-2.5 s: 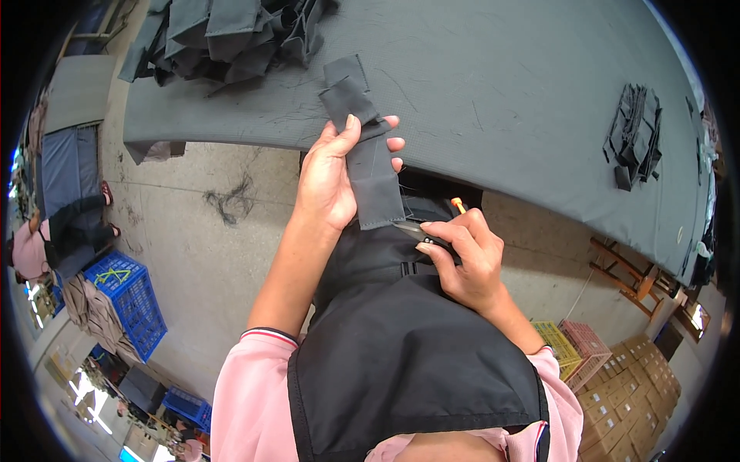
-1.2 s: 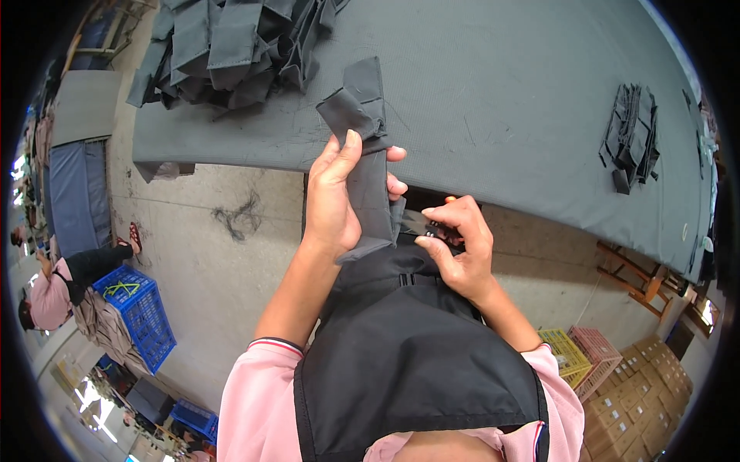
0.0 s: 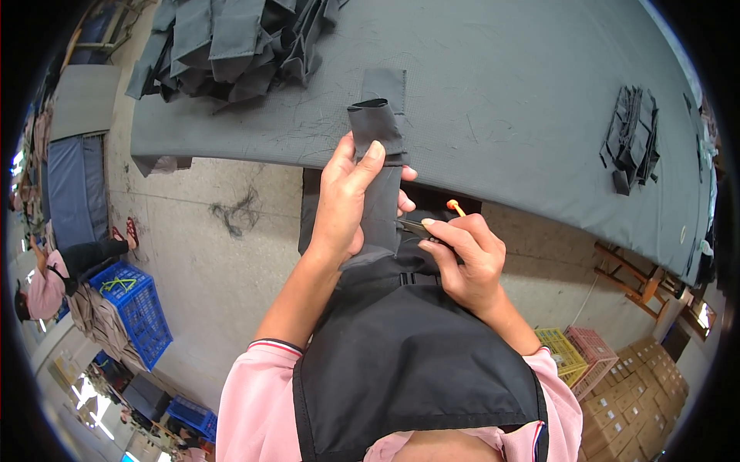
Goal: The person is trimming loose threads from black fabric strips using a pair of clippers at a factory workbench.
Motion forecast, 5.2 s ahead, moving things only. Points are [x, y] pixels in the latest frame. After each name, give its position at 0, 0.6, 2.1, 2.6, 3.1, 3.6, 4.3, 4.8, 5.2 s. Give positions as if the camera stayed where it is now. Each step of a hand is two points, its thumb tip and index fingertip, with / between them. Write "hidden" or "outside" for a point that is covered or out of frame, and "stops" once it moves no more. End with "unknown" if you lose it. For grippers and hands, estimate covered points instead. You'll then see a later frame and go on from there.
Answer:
black thread clippers with orange cord: [425, 231] [419, 235] [441, 141] [412, 118] [465, 176] [431, 199] [422, 200] [435, 198] [416, 273]
dark fabric strip: [380, 162] [376, 160] [388, 175] [404, 176] [398, 210] [378, 210] [380, 214] [383, 214] [392, 188]
left hand: [375, 139]/[385, 141] [376, 144]/[372, 124] [392, 195]/[377, 185] [421, 212]/[385, 192] [408, 226]/[374, 167] [402, 226]/[383, 176] [403, 234]/[382, 193] [401, 218]/[376, 196] [385, 135]/[372, 171]
right hand: [424, 242]/[429, 223] [416, 244]/[424, 226] [415, 133]/[420, 145] [403, 128]/[399, 133] [430, 168]/[437, 167] [423, 205]/[433, 185] [416, 209]/[424, 186] [419, 209]/[431, 189] [404, 254]/[410, 231]

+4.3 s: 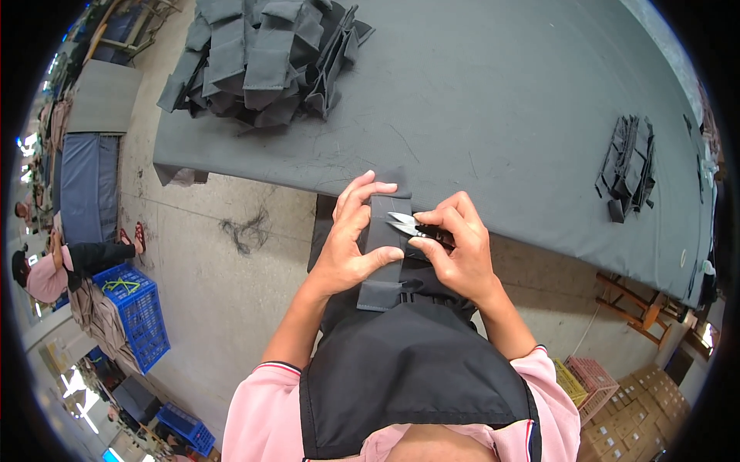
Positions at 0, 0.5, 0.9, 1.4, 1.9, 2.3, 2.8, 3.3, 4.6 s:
black thread clippers with orange cord: [423, 230] [435, 228] [415, 294] [461, 235] [449, 211] [446, 222] [441, 223] [435, 193] [430, 232]
dark fabric strip: [386, 240] [389, 241] [397, 218] [397, 199] [402, 207] [405, 207] [405, 207] [411, 215] [402, 214]
left hand: [405, 260]/[389, 222] [404, 245]/[383, 225] [394, 170]/[381, 202] [352, 164]/[372, 162] [400, 212]/[387, 218] [404, 209]/[390, 217] [406, 210]/[390, 218] [401, 200]/[392, 222] [406, 195]/[408, 199]
right hand: [418, 238]/[426, 217] [421, 237]/[432, 220] [405, 277]/[411, 256] [435, 224]/[436, 225] [436, 220]/[445, 208] [438, 226]/[449, 207] [437, 225]/[445, 210] [413, 191]/[424, 195] [433, 240]/[435, 221]

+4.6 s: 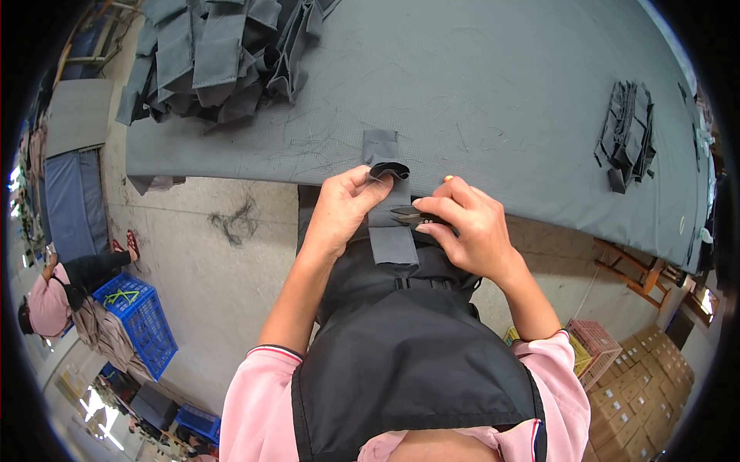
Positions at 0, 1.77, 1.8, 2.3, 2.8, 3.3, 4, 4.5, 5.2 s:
black thread clippers with orange cord: [421, 217] [481, 232] [486, 216] [483, 193] [634, 161] hidden hidden hidden hidden
dark fabric strip: [388, 199] [407, 201] [409, 186] [274, 49] hidden hidden hidden hidden hidden
small bundle of dark fabric strips: [627, 134] [627, 134] [627, 134] [627, 134] [647, 147] [624, 124] [580, 110] stops
dark fabric strip: hidden hidden hidden hidden hidden hidden [659, 135] [641, 121] [613, 106]
left hand: [390, 177]/[394, 181] [367, 153]/[390, 162] [372, 153]/[394, 161] [247, 111]/[257, 82] [119, 101]/[127, 74] [173, 30]/[180, 0] [406, 115]/[422, 94] [467, 128]/[481, 112] [519, 149]/[539, 126]
right hand: [424, 225]/[425, 205] [448, 210]/[452, 199] [454, 207]/[451, 201] [465, 186]/[450, 191] [626, 141]/[628, 143] [598, 122]/[623, 127] [647, 129]/[645, 129] [630, 137]/[643, 147] [604, 128]/[615, 133]

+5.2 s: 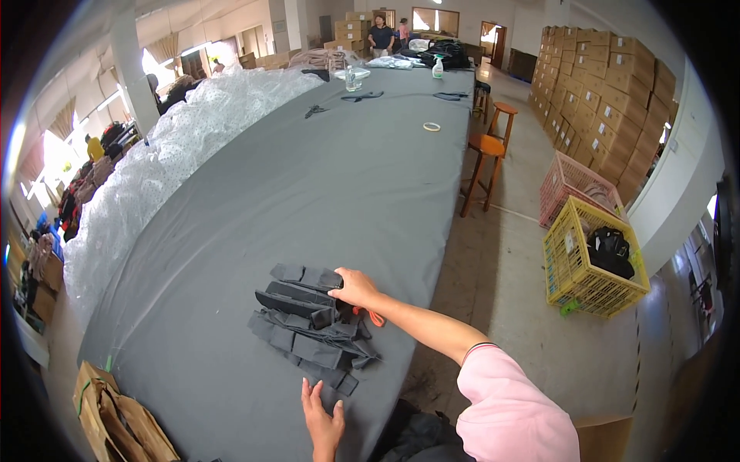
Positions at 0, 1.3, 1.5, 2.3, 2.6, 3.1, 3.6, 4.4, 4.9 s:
black thread clippers with orange cord: hidden [381, 400] [380, 401] [360, 419] [360, 422] [358, 423] [357, 424] [358, 422] hidden
dark fabric strip: [312, 278] [327, 286] stops
dark fabric strip: hidden [311, 400] [313, 403] [313, 419] [316, 426] [315, 426] [315, 429] [313, 426] [323, 431]
left hand: [338, 405]/[321, 386] [422, 446]/[423, 430] [413, 451]/[423, 434] outside/[438, 446] outside/[440, 448] outside/[440, 450] [434, 461]/[435, 444] [419, 453]/[416, 440] outside/[377, 461]
right hand: [332, 295]/[338, 273] [373, 420]/[357, 400] [373, 422]/[359, 403] [352, 432]/[352, 430] [352, 436]/[352, 434] [351, 436]/[347, 432] [353, 436]/[347, 432] [351, 433]/[351, 432] [359, 446]/[358, 423]

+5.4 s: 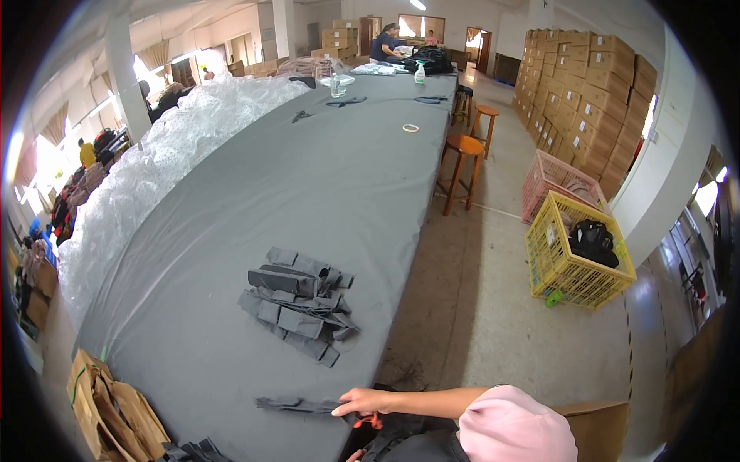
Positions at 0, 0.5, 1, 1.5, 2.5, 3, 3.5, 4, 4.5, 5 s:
black thread clippers with orange cord: hidden hidden [353, 452] [342, 440] [321, 414] [320, 420] [316, 419] hidden hidden hidden
dark fabric strip: [304, 407] [301, 433] [294, 439] [307, 436] [310, 431] [314, 443] [315, 437] [313, 438] [319, 443] [311, 425]
right hand: [338, 415]/[339, 417] [337, 437]/[330, 417] [352, 452]/[325, 436] [317, 434]/[317, 431] [317, 432]/[316, 424] [317, 434]/[314, 430] [311, 438]/[310, 425] [328, 431]/[303, 422] [329, 428]/[308, 427] [318, 421]/[302, 407]

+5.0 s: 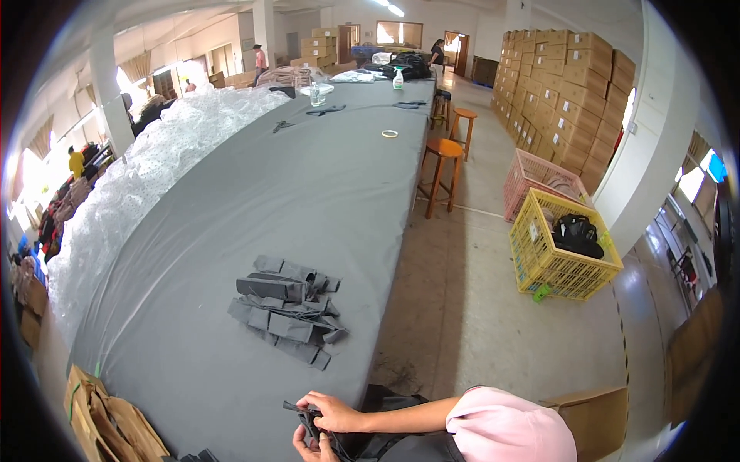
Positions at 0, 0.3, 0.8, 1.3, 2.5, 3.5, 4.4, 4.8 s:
black thread clippers with orange cord: hidden hidden hidden [330, 437] [329, 450] [330, 450] [331, 442] [335, 459]
dark fabric strip: [310, 423] [308, 427] [319, 444] [327, 461] [332, 460] [335, 461] outside outside
left hand: [321, 433]/[306, 425] [305, 439]/[299, 434] [294, 432]/[305, 432] [294, 450]/[318, 449] [301, 447]/[321, 452] [302, 449]/[323, 452] [305, 451]/[328, 453] [311, 455]/[332, 458]
right hand: [316, 419]/[300, 406] [318, 423]/[298, 415] [321, 431]/[309, 420] [336, 439]/[317, 433] [343, 448]/[320, 446] [341, 449]/[322, 445] [338, 444]/[323, 440] [345, 450]/[327, 452]

